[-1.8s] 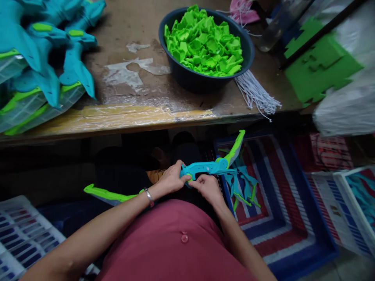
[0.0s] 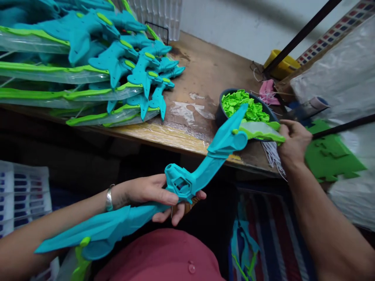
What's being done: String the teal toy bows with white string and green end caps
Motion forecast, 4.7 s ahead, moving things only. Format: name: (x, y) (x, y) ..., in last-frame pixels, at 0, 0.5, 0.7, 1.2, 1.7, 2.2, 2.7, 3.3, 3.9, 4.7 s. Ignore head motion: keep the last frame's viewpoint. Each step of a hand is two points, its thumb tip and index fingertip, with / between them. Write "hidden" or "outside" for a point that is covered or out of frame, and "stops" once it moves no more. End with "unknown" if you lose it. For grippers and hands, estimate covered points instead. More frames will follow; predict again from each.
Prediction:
teal toy bow with green limbs: (180, 183) (194, 237) (194, 240) (192, 240) (193, 239) (196, 241) (200, 235) (193, 234) (198, 235) (190, 218)
green plastic cap: hidden (245, 223) (206, 252) (201, 249) (200, 244) (200, 248) (204, 242) (197, 242) (200, 246) hidden
left hand: (180, 201)/(202, 199) (198, 253)/(192, 256) (199, 262)/(192, 264) (196, 264)/(191, 267) (206, 262)/(192, 268) (203, 266)/(190, 257) (206, 260)/(192, 248) (204, 250)/(185, 245) (205, 252)/(200, 246) (183, 225)/(186, 213)
right hand: (281, 127)/(275, 122) (248, 223)/(244, 209) (208, 249)/(207, 252) (201, 240)/(197, 242) (200, 242)/(197, 230) (197, 247)/(196, 233) (198, 244)/(199, 227) (195, 251)/(205, 245) (202, 247)/(208, 240) (272, 164)/(271, 163)

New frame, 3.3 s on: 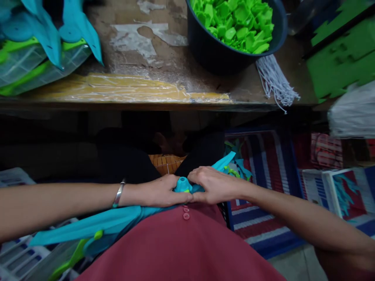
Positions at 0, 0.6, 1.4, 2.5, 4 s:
teal toy bow with green limbs: (183, 187) (186, 188) (180, 174) (187, 172) (171, 175)
green plastic cap: hidden hidden (180, 178) (188, 180) (172, 182)
white string: hidden hidden (272, 83) (196, 133) (207, 176)
left hand: (193, 197)/(175, 198) (191, 202)/(190, 194) (173, 182)/(176, 170) (187, 168)/(182, 181) (162, 185)/(168, 179)
right hand: (187, 199)/(196, 192) (192, 195)/(198, 188) (268, 94)/(267, 94) (189, 175)/(190, 182) (267, 141)/(262, 139)

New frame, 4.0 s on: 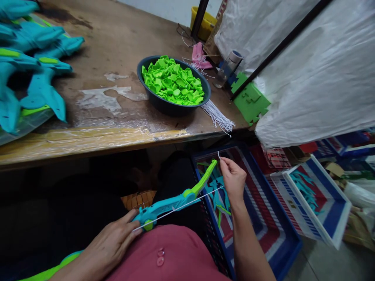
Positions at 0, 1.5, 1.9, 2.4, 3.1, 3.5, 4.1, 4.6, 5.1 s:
teal toy bow with green limbs: (146, 216) (146, 217) (152, 215) (163, 214) (153, 228) (141, 253) (141, 257) (143, 245) (157, 229)
green plastic cap: (148, 225) (148, 225) (153, 222) (165, 220) hidden hidden hidden hidden hidden
white string: (182, 206) (179, 205) (184, 216) (204, 215) (179, 218) (67, 259) (63, 263) (153, 234) (155, 215)
left hand: (135, 233)/(144, 222) (137, 232)/(146, 220) (145, 233)/(146, 225) (23, 226)/(20, 223) (36, 220)/(80, 215) outside/(67, 266) outside/(67, 267) (8, 256)/(87, 218) (89, 211)/(98, 189)
right hand: (221, 161)/(219, 160) (216, 162)/(214, 162) (216, 162)/(213, 161) (228, 172)/(226, 172) (118, 204)/(101, 211) (86, 235)/(71, 261) (82, 242)/(67, 266) (85, 236)/(56, 231) (93, 210)/(78, 221)

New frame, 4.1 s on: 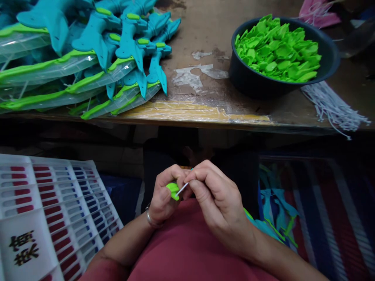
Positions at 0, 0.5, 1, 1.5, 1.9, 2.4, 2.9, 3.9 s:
teal toy bow with green limbs: (249, 217) (244, 208) (248, 202) (215, 199) (215, 200) (207, 199) (211, 200) (206, 200)
white string: (183, 188) (260, 205) (269, 188) (280, 188) (274, 186) (269, 185) (276, 192) (273, 192)
left hand: (175, 188)/(180, 192) (163, 168)/(187, 167) (188, 163)/(194, 149) (194, 164)/(195, 169) (196, 166)/(199, 166) (196, 164)/(197, 169) (196, 163)/(198, 173) (198, 168)/(199, 177)
right hand: (193, 181)/(185, 191) (190, 178)/(180, 165) (201, 162)/(195, 164) (214, 168)/(210, 174) (206, 165)/(205, 171) (204, 166)/(200, 172) (209, 170)/(201, 176) (209, 173)/(202, 174)

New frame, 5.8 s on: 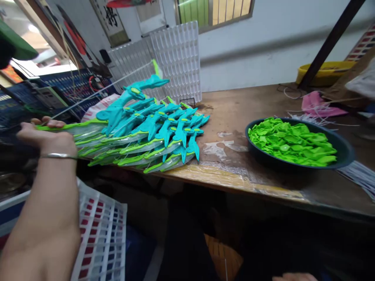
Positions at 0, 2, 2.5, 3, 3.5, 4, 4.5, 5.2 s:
teal toy bow with green limbs: hidden hidden hidden hidden (234, 182) (225, 185) (240, 189) outside
green plastic cap: hidden hidden hidden hidden hidden hidden (303, 187) outside

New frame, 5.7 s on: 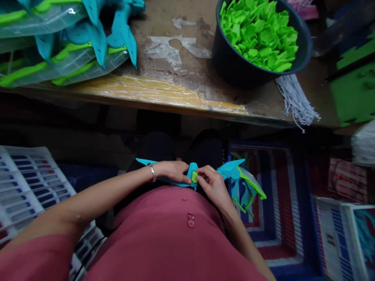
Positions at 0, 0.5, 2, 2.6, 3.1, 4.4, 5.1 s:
left hand: (191, 183)/(187, 178) (196, 182)/(185, 179) (194, 178)/(185, 178) (196, 177)/(186, 178) (195, 177)/(185, 178) (195, 173)/(191, 167) (183, 182)/(196, 161)
right hand: (198, 175)/(194, 174) (196, 176)/(194, 166) (194, 179)/(191, 170) (196, 182)/(192, 168) (193, 183)/(194, 169) (205, 165)/(206, 159) (273, 56)/(271, 53)

